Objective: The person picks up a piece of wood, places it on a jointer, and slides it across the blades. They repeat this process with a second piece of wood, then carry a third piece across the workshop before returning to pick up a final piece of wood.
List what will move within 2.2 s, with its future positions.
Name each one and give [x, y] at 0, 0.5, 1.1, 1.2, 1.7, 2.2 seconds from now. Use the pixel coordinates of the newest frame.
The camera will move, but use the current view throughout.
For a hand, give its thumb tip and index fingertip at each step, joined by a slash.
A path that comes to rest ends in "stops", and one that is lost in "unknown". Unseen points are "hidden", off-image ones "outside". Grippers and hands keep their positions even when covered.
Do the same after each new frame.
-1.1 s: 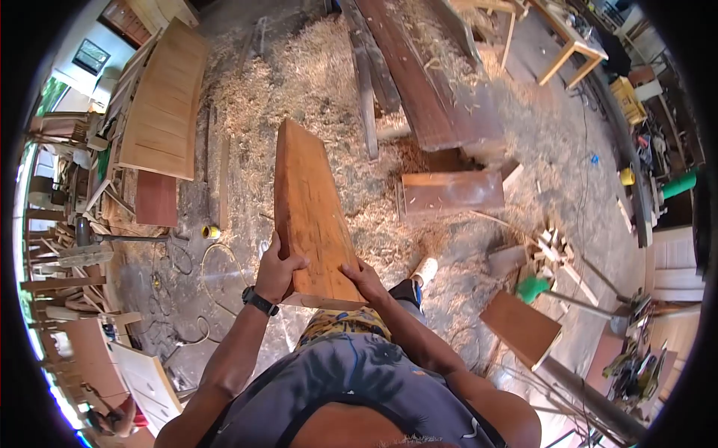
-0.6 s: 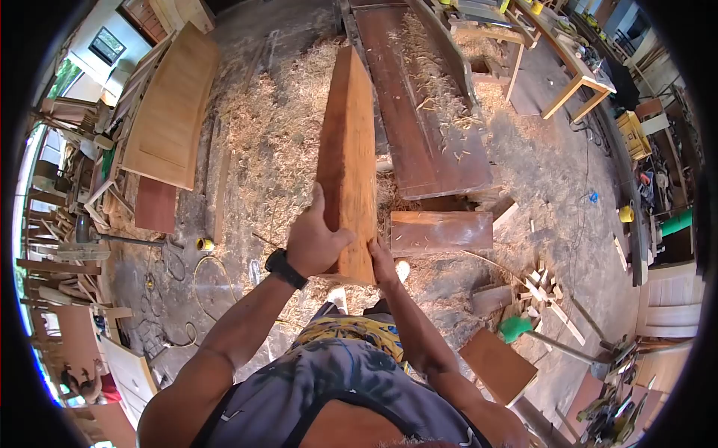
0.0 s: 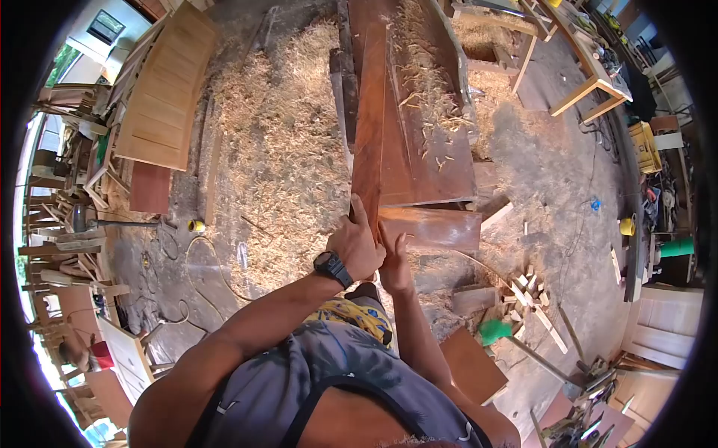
thick reddish-brown wooden plank: [369, 132] [383, 143] [365, 195] [353, 194] [310, 173] [319, 158]
left hand: [380, 248]/[349, 194] [395, 257]/[384, 206] [328, 264]/[331, 272] [312, 256]/[316, 260] [244, 197]/[261, 209] [243, 167]/[251, 176]
right hand: [402, 234]/[377, 222] [393, 192]/[406, 186] [367, 225]/[377, 217] [348, 229]/[359, 221] [298, 214]/[305, 213] [376, 199]/[402, 202]

